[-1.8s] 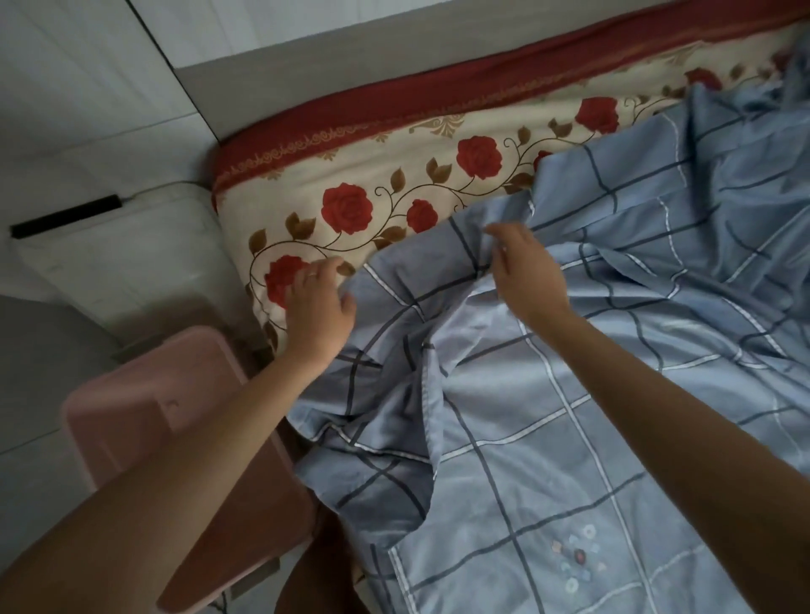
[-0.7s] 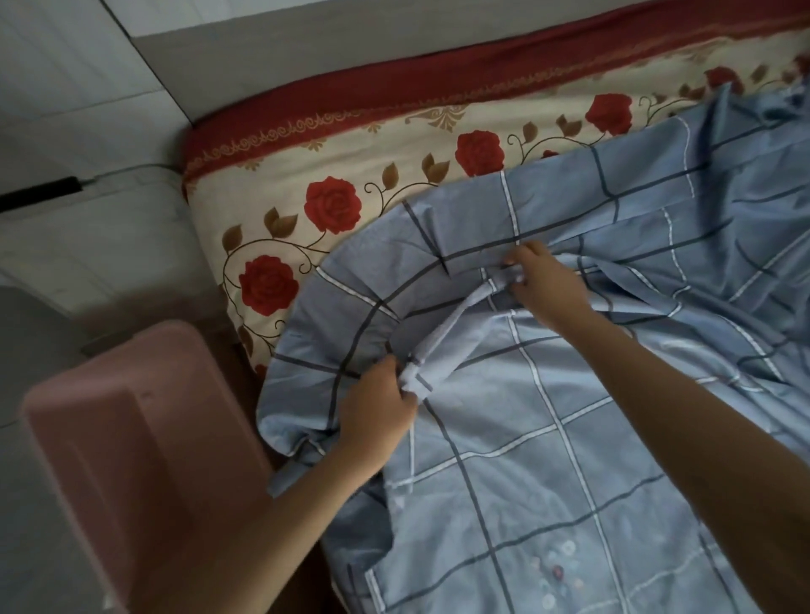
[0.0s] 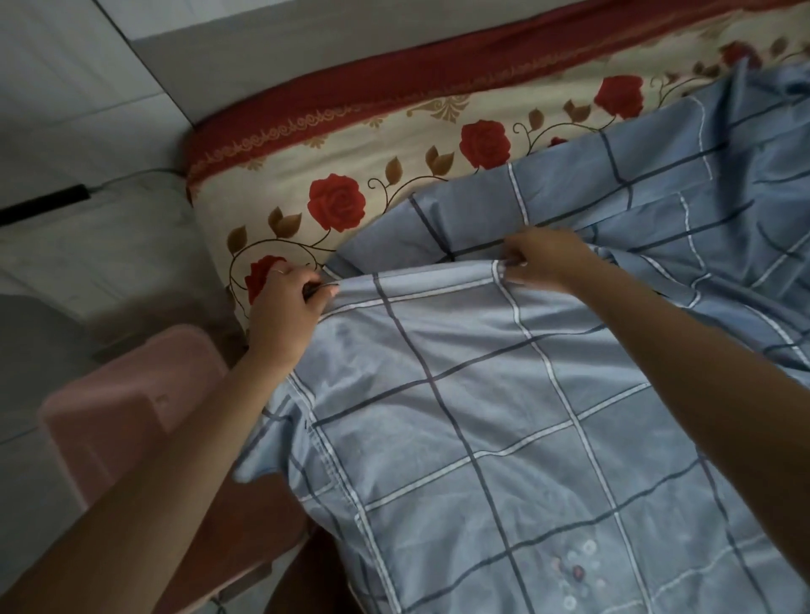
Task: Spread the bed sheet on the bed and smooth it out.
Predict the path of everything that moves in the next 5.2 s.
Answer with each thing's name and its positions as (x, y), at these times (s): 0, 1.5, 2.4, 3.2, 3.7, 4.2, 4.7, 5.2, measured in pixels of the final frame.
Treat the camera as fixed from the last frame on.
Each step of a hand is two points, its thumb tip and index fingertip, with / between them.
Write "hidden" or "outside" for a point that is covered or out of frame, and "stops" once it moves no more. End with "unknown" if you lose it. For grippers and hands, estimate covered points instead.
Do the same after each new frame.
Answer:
blue-grey checked bed sheet: (557, 380) (510, 335) (516, 327) (564, 369) (596, 415) (666, 390) (807, 310) outside
left hand: (336, 284)/(321, 291) (307, 239)/(299, 250) (302, 240)/(285, 240) (403, 308)/(398, 243) (469, 454)/(489, 383) (570, 375)/(606, 321) (636, 248)/(604, 141) (653, 239)/(613, 122)
right hand: (506, 265)/(511, 256) (483, 167)/(482, 168) (479, 154)/(486, 144) (503, 251)/(519, 214) (643, 447)/(662, 408) (591, 453)/(606, 407) (702, 304)/(750, 280) (719, 263)/(760, 264)

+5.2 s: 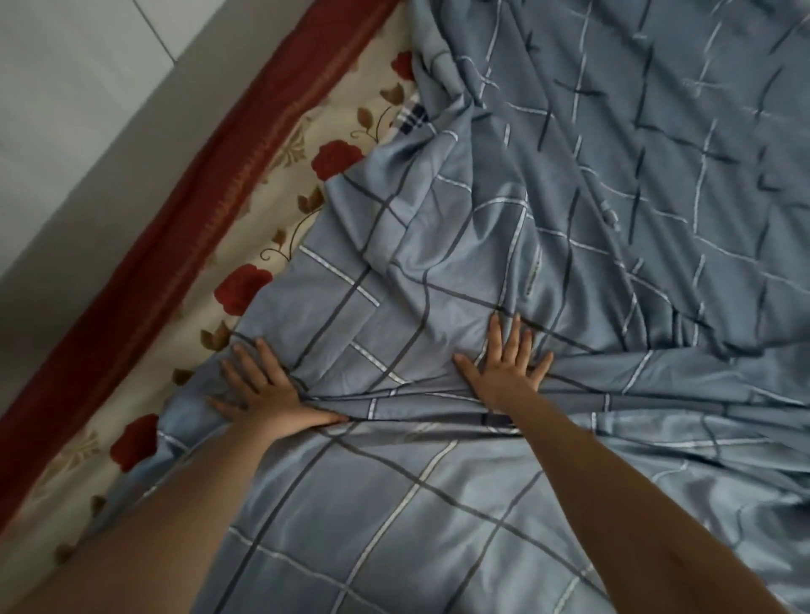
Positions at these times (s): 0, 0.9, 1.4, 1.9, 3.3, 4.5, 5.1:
blue-grey checked bed sheet: (532, 304) (531, 269) (499, 269) (473, 255) (463, 250) (517, 357) (498, 320)
left hand: (363, 412)/(245, 336) (350, 401)/(252, 325) (229, 281)/(223, 280) (262, 277)/(228, 265) (266, 280)/(225, 268) (319, 382)/(329, 366) (256, 335)/(258, 333)
right hand: (454, 351)/(495, 313) (472, 307)/(503, 303) (417, 141)/(403, 133) (393, 86)/(372, 66) (352, 104)/(338, 57) (556, 375)/(559, 353) (511, 174)/(495, 172)

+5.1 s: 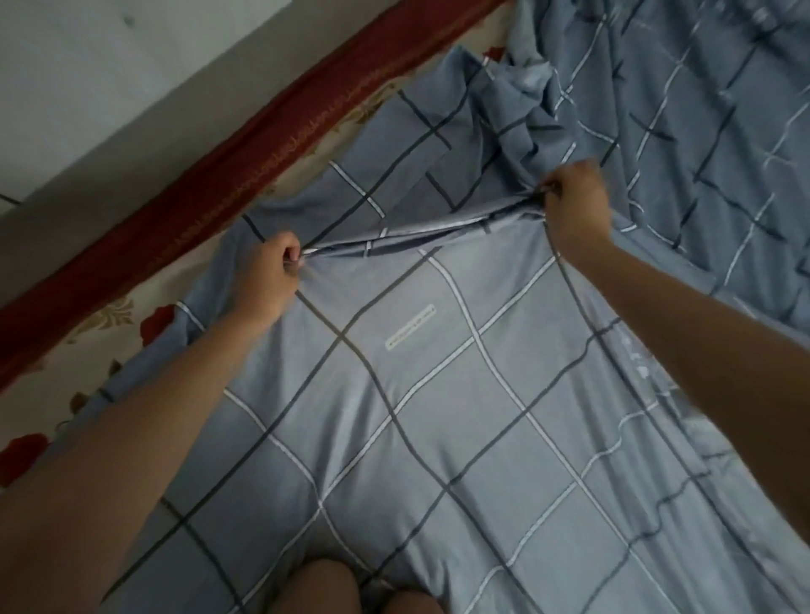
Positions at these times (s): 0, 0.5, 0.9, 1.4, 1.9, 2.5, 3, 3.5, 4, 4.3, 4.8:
blue-grey checked bed sheet: (506, 317) (469, 336) (442, 330) (410, 336) (390, 317) (367, 300) (359, 302) (360, 302) (323, 354) (294, 369) (288, 396)
left hand: (288, 265)/(292, 263) (268, 309)/(241, 277) (228, 338)/(223, 309) (156, 321)/(161, 331) (175, 300)/(183, 310) (177, 302)/(178, 302) (182, 300)/(184, 304) (188, 300)/(188, 301) (191, 294)/(191, 300) (195, 299)/(187, 316) (132, 373)/(113, 388)
right hand: (559, 189)/(545, 184) (450, 280)/(435, 251) (468, 256)/(458, 242) (431, 215)/(431, 216) (374, 125)/(403, 127) (364, 127)/(384, 120) (372, 130)/(386, 127) (348, 138)/(351, 113) (247, 269)/(237, 250) (244, 265)/(237, 242) (231, 259)/(247, 237)

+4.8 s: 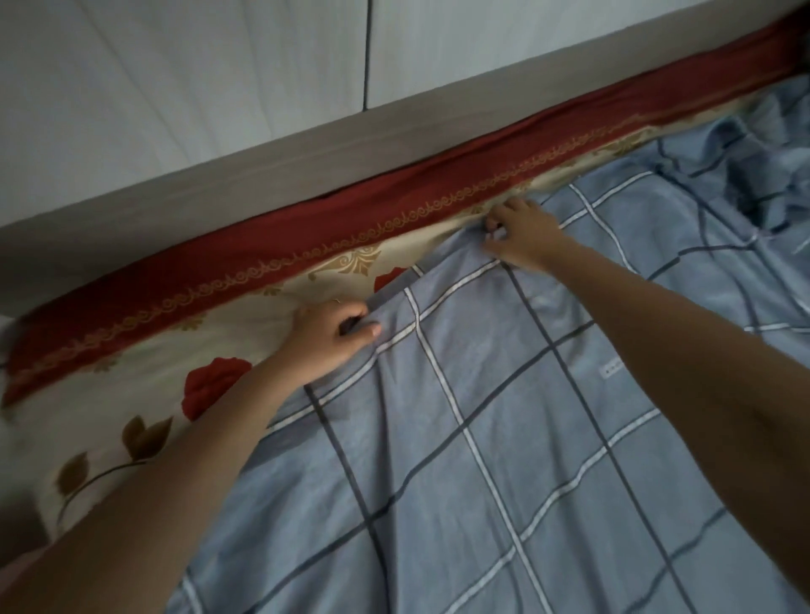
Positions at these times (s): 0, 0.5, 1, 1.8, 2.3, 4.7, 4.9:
blue-grey checked bed sheet: (532, 405) (526, 406) (553, 410) (532, 499) (526, 540) hidden hidden
left hand: (381, 325)/(347, 336) (349, 287)/(346, 307) (361, 287)/(359, 302) (279, 371)/(256, 372) (219, 427)/(190, 439) unknown
right hand: (480, 242)/(489, 227) (478, 214)/(496, 210) (435, 296)/(436, 266) (331, 606)/(365, 483) (327, 605)/(351, 485) unknown

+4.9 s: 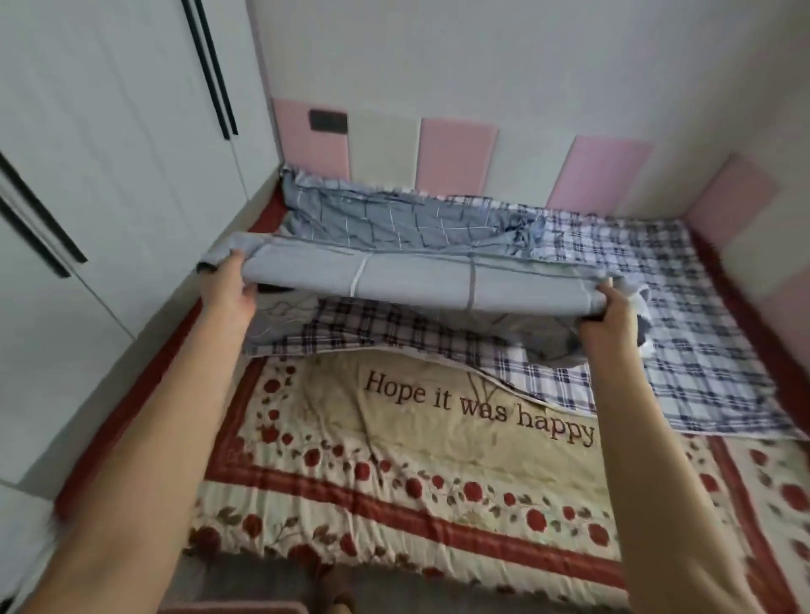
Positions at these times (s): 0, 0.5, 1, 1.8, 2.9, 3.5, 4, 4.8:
blue-grey checked bed sheet: (418, 260) (416, 287) (405, 316) (359, 293) (421, 298) (464, 286) (460, 282) (445, 290)
right hand: (600, 274)/(595, 276) (589, 401)/(585, 394) (592, 381)/(586, 384) (507, 390)/(509, 388) (537, 529)/(539, 528) (394, 394)/(399, 371) (418, 401)/(419, 384) (452, 399)/(451, 404)

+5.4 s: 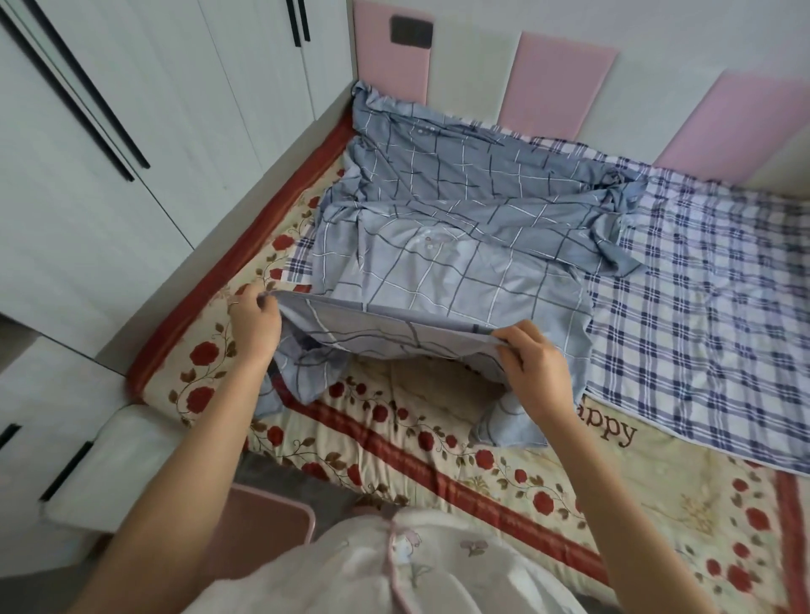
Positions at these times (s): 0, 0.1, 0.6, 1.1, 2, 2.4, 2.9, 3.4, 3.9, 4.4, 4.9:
blue-grey checked bed sheet: (456, 253) (453, 254) (442, 254) (427, 257) (456, 272) (461, 279) (467, 276) (463, 280) (464, 274) stops
left hand: (263, 296)/(268, 294) (261, 301)/(266, 299) (264, 358)/(265, 356) (370, 416)/(351, 365) (397, 347)/(395, 352) (381, 328)/(400, 330) (363, 326)/(383, 323) (346, 336)/(364, 335) (336, 330)/(352, 329) (337, 323)/(347, 325) (333, 328)/(343, 330)
right hand: (503, 345)/(493, 337) (491, 344)/(489, 341) (465, 347)/(456, 341) (423, 348)/(414, 351) (487, 382)/(485, 385) (480, 424)/(476, 412) (552, 415)/(547, 415) (556, 400)/(568, 430) (555, 385)/(574, 385) (601, 387)/(607, 399) (627, 383)/(615, 371)

